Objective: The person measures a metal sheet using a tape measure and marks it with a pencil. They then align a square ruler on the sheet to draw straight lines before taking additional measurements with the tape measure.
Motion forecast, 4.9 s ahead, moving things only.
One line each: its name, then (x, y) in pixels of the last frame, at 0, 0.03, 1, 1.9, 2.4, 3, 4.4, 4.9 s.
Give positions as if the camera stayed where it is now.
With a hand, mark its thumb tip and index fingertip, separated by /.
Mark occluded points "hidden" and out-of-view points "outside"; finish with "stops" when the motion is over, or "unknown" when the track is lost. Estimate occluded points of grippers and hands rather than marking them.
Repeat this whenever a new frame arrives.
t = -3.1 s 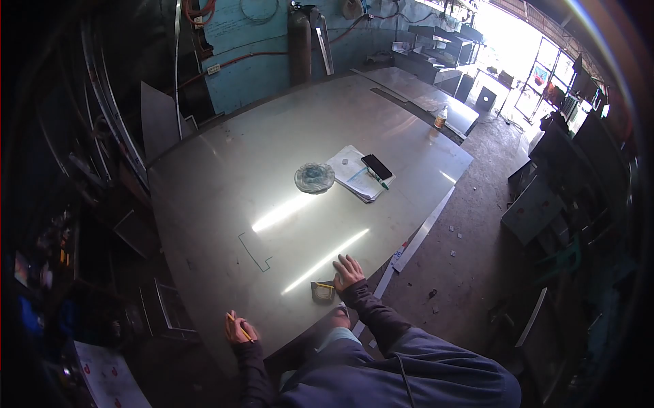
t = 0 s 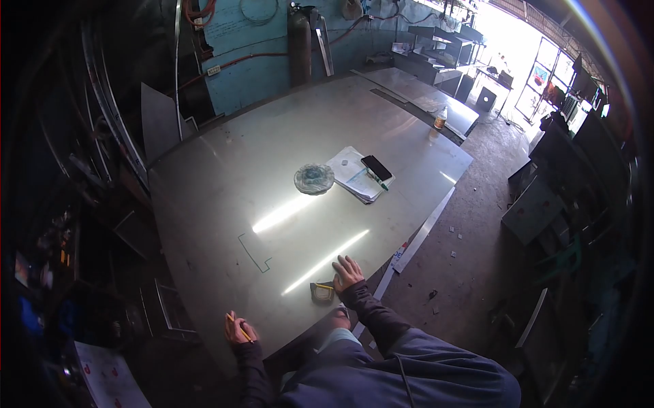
yellow pencil: (241, 328) (241, 328) hidden (240, 329) (240, 328) (240, 328) (221, 375) (218, 366)

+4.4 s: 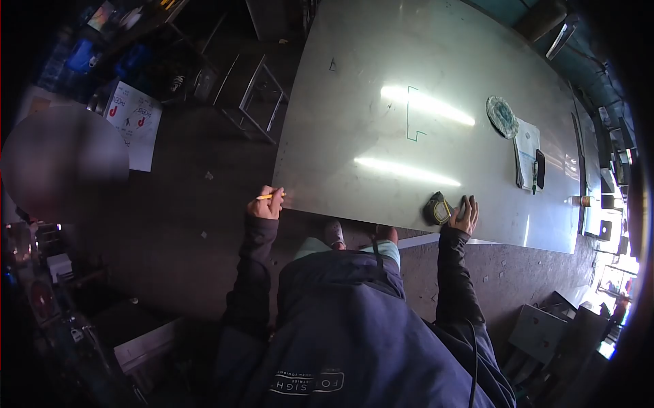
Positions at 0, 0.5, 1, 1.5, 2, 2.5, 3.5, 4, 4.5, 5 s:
black and yellow tape measure: (437, 210) (437, 210) (438, 207) (373, 219) (378, 209) (389, 210) (388, 210) (388, 210) (389, 210) hidden
yellow pencil: (269, 197) (276, 186) (270, 179) (344, 203) (270, 168) (245, 167) (255, 201) stops
left hand: (281, 189)/(279, 193) (291, 180)/(284, 188) (281, 182)/(286, 188) (359, 218)/(356, 206) (291, 181)/(285, 178) (249, 171)/(251, 167) (272, 188)/(267, 186) stops
right hand: (458, 209)/(467, 196) (458, 209)/(467, 196) (434, 207)/(454, 193) (369, 233)/(376, 192) (369, 226)/(364, 195) (384, 220)/(381, 197) stops

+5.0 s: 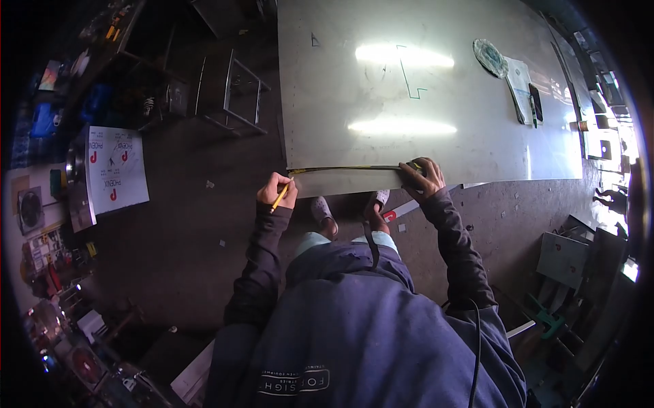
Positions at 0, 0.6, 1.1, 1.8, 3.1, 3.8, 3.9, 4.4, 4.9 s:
black and yellow tape measure: hidden hidden (412, 172) (411, 172) (375, 173) (383, 172) (383, 172) (383, 173) (439, 169)
yellow pencil: (280, 197) (279, 196) (286, 196) (285, 193) (274, 186) (273, 184) (274, 185) (278, 184) (262, 189)
left hand: (292, 181)/(285, 182) (294, 182)/(287, 184) (298, 181)/(291, 181) (298, 180)/(290, 182) (291, 168)/(292, 170) (294, 169)/(294, 173) (295, 169)/(295, 173) (297, 168)/(294, 173) (288, 171)/(287, 172)

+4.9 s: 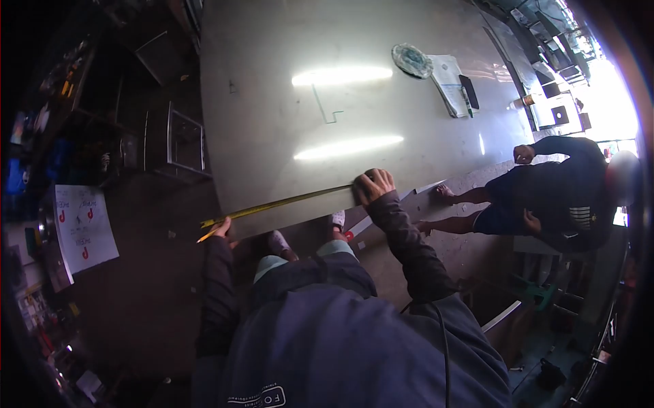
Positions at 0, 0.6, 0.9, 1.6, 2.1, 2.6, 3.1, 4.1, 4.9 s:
black and yellow tape measure: (365, 187) (419, 171) stops
yellow pencil: (207, 236) (195, 242) (197, 243) (194, 266) (267, 204) (464, 211) (507, 232) (368, 193) (377, 187)
left hand: (227, 216)/(228, 216) (212, 222)/(213, 222) (214, 223)/(214, 223) (195, 255)/(200, 251) (264, 205)/(259, 193) (465, 205)/(463, 180) (517, 261)/(517, 241) (374, 186)/(368, 187) (379, 180)/(372, 181)
right hand: (358, 188)/(359, 179) (411, 172)/(413, 167) (409, 173)/(412, 168) (411, 171)/(414, 167) stops

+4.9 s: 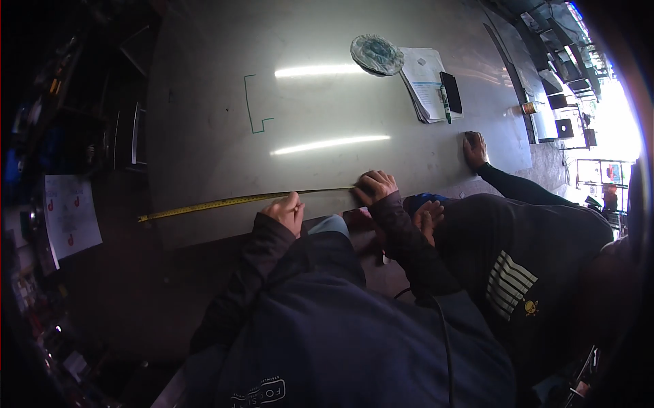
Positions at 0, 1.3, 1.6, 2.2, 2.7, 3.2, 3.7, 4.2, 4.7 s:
yellow pencil: (297, 209) (280, 308) (258, 227) (286, 215) (285, 233) (284, 268) (284, 357) hidden hidden
left hand: (301, 201)/(292, 202) (308, 276)/(306, 271) (282, 216)/(274, 210) (292, 208)/(287, 207) (297, 207)/(292, 206) (303, 211)/(293, 211) (310, 349)/(276, 319) unknown

